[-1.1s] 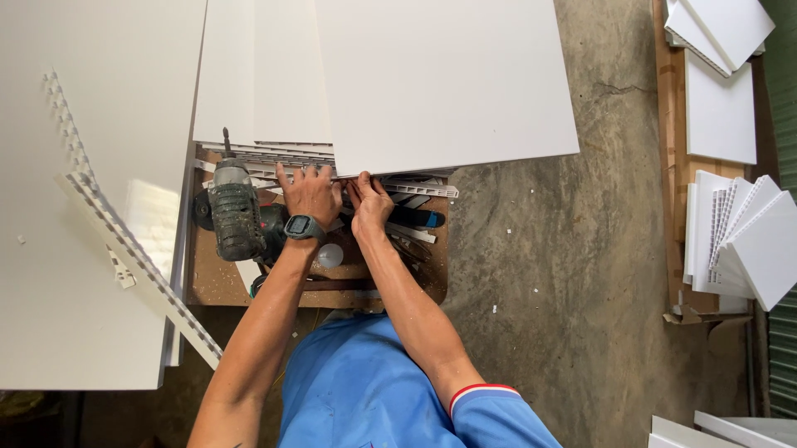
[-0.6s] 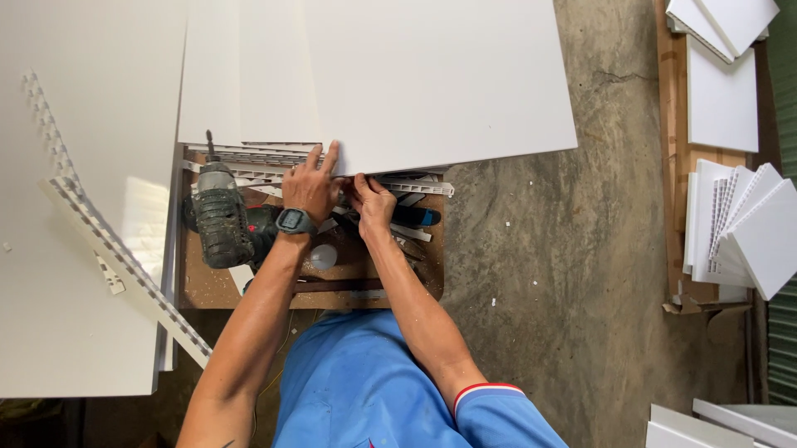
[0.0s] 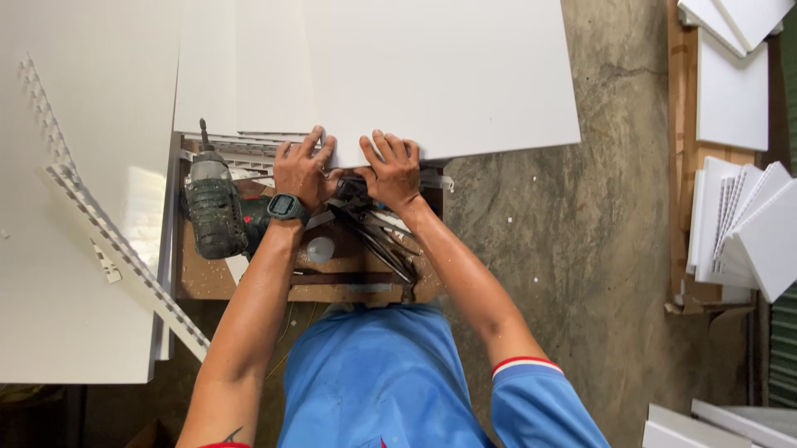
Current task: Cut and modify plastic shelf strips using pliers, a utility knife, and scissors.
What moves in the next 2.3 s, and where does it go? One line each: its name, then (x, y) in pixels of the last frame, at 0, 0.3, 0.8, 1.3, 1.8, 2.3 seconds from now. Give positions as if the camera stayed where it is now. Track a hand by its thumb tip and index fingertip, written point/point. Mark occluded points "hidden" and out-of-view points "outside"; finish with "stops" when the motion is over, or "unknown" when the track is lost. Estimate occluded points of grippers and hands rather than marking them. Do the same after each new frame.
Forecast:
thin white plastic edge strip: hidden (351, 166) (318, 171) stops
left hand: (337, 173)/(331, 138) (349, 169)/(324, 138) (361, 157)/(356, 162) (351, 163)/(362, 166) (348, 159)/(360, 170) (354, 162)/(358, 171)
right hand: (354, 168)/(363, 139) (356, 164)/(364, 139) (377, 166)/(379, 138) (376, 170)/(381, 140) (375, 166)/(377, 138) (376, 168)/(373, 140)

